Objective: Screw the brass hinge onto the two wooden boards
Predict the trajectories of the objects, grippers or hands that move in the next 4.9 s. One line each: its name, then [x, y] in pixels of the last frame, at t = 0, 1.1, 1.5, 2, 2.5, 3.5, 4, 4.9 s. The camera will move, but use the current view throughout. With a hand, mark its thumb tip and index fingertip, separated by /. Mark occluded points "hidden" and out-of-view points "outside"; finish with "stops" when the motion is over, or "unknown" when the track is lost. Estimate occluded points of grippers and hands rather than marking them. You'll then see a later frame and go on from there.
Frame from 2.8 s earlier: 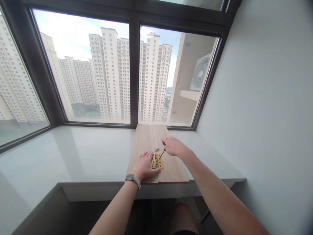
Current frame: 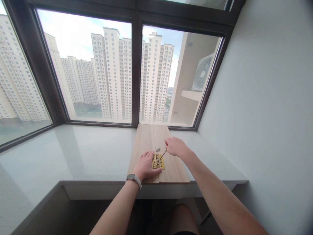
yellow and black screwdriver: [166, 149] [166, 150] [166, 150] [166, 149] [166, 149] [170, 145] [168, 145] [164, 143]

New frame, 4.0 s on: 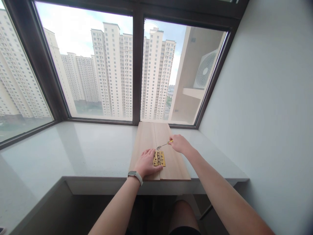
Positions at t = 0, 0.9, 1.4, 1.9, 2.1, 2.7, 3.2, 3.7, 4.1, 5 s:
yellow and black screwdriver: [169, 142] [166, 141] [165, 138] [164, 137] [162, 139] [160, 140] [159, 141] stops
small metal screw: [158, 148] [157, 147] [156, 148] [157, 149] [158, 152] [157, 155] [157, 157] [157, 160] [157, 161] hidden
left hand: [162, 167]/[158, 150] [162, 167]/[158, 148] [162, 167]/[159, 148] [156, 163]/[161, 151] [152, 163]/[161, 157] [151, 163]/[160, 161] [151, 162]/[158, 161] [152, 159]/[156, 153] [157, 151]/[154, 138] [161, 144]/[162, 136]
right hand: [170, 143]/[171, 143] [165, 142]/[166, 142] [166, 139]/[164, 136] [164, 135]/[165, 131] [161, 138]/[161, 133] [159, 140]/[159, 135] [158, 141]/[157, 137] [157, 142]/[157, 138] [157, 142]/[157, 140] [158, 160]/[157, 161]

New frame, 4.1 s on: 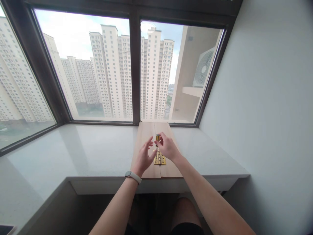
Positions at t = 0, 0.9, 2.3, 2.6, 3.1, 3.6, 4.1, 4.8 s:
left hand: [157, 150]/[153, 137] [161, 143]/[161, 135] [158, 138]/[161, 134] [160, 139]/[161, 135] [162, 141]/[164, 136] [164, 141]/[166, 138] [164, 141]/[166, 137] [162, 139]/[165, 136]
right hand: [156, 141]/[157, 139] [159, 159]/[157, 159] [163, 156]/[158, 156] [162, 157]/[158, 156] [159, 158]/[157, 157] stops

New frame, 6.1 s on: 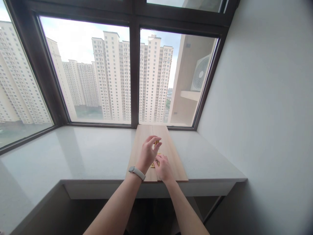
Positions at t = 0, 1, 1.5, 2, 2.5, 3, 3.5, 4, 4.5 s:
left hand: [160, 142]/[162, 140] [160, 141]/[161, 140] [160, 142]/[160, 139] [157, 141]/[160, 139] [156, 142]/[159, 139] [154, 142]/[157, 139] [152, 142]/[154, 138] stops

